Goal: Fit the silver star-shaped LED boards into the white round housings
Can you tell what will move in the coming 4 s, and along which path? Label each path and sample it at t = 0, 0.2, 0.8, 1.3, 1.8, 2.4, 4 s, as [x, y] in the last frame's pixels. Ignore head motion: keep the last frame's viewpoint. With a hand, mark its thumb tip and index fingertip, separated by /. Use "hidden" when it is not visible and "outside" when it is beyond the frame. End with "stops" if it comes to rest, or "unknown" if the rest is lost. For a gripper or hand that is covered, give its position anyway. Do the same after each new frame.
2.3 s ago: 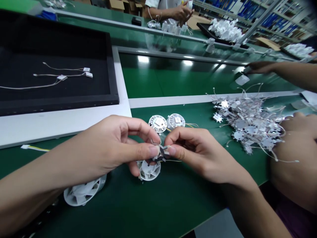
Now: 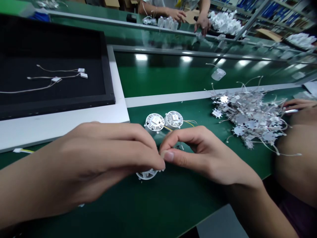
white round housing: [147, 174] [147, 174] [147, 174] [147, 174] [151, 168] [150, 168] [155, 136]
white round housing: hidden [103, 144] [103, 144] [103, 144] [103, 144] [103, 144] [108, 152]
silver star-shaped LED board: hidden [160, 157] [153, 141] [151, 140] [151, 166] [149, 167] [158, 134]
left hand: [152, 169]/[158, 173] [157, 153]/[160, 156] [157, 143]/[158, 132] [159, 154]/[165, 136] [134, 174]/[140, 164] [138, 175]/[137, 174] [110, 152]/[112, 145]
right hand: [158, 157]/[161, 164] [158, 157]/[163, 160] [159, 142]/[162, 148] [156, 141]/[161, 145] [152, 162]/[163, 166] [151, 160]/[164, 163] [158, 140]/[153, 130]

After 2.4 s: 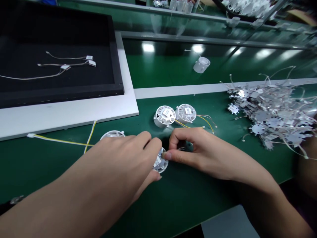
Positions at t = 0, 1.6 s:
white round housing: [160, 162] [167, 130]
white round housing: [112, 135] [117, 143]
silver star-shaped LED board: [159, 161] [169, 128]
left hand: [146, 168]/[147, 167] [120, 143]/[121, 136]
right hand: [161, 153]/[175, 158] [169, 133]/[164, 123]

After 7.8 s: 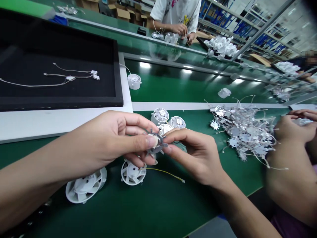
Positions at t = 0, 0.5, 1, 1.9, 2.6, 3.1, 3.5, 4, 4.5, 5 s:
silver star-shaped LED board: [156, 143] [155, 141] [159, 150] [155, 146] [155, 145] [137, 172] [136, 171] [138, 170] [137, 172] [134, 174]
left hand: [163, 149]/[163, 136] [169, 131]/[172, 134] [165, 152]/[163, 148] [161, 146]/[157, 143] [160, 151]/[158, 134] [132, 179]/[141, 168] [125, 182]/[135, 167] [125, 172]/[131, 170] [123, 176]/[132, 170] [121, 179]/[131, 175]
right hand: [161, 147]/[161, 146] [172, 155]/[165, 153] [167, 140]/[165, 161] [157, 151]/[162, 154] [157, 148]/[164, 152] [146, 170]/[153, 177] [143, 167]/[152, 173] [143, 166]/[152, 174] [143, 167]/[152, 175] [141, 170]/[152, 177]

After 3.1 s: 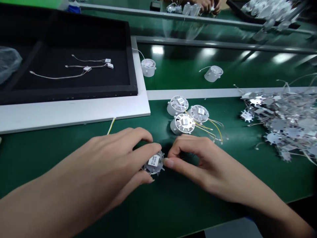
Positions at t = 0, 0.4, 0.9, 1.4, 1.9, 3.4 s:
white round housing: [153, 165] [152, 163] [154, 161] [154, 163] [152, 165] [163, 129]
silver star-shaped LED board: [155, 162] [154, 161] [155, 160] [154, 163] [152, 165] [166, 126]
left hand: [150, 168]/[158, 158] [142, 169]/[152, 156] [143, 162]/[148, 159] [140, 164]/[148, 159] [138, 167]/[148, 164] unknown
right hand: [164, 161]/[171, 169] [160, 158]/[169, 164] [160, 157]/[169, 165] [160, 157]/[170, 166] [158, 161]/[169, 168] [162, 147]/[151, 138]

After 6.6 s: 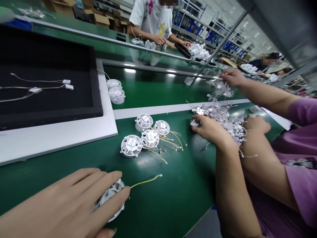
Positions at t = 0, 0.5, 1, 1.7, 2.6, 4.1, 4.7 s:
white round housing: hidden hidden [109, 203] [109, 203] [109, 203] [116, 202] [119, 203]
silver star-shaped LED board: [195, 123] [176, 114] [175, 110] [76, 159] [99, 181] [114, 203] [118, 203]
right hand: [193, 125]/[191, 118] [185, 122]/[182, 112] [176, 111]/[173, 118] [92, 165]/[84, 158] [113, 167]/[119, 180] [115, 202]/[134, 203] [118, 198]/[136, 199]

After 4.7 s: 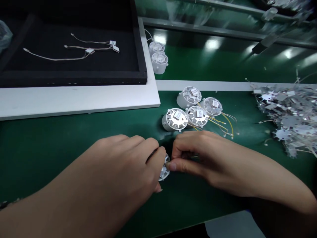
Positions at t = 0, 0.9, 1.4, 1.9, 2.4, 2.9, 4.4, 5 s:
white round housing: [162, 167] [159, 165] [155, 161] [151, 157] [152, 155] [159, 130] [163, 143] [159, 153]
silver star-shaped LED board: [163, 167] [159, 165] [154, 157] [152, 156] [151, 148] [160, 129] [160, 135] [160, 152]
right hand: [165, 163]/[182, 169] [177, 161]/[188, 174] [174, 154]/[177, 165] [172, 155]/[182, 166] [174, 143]/[183, 163] [184, 130]/[178, 136] [210, 133]/[179, 134] [185, 138]/[185, 88]

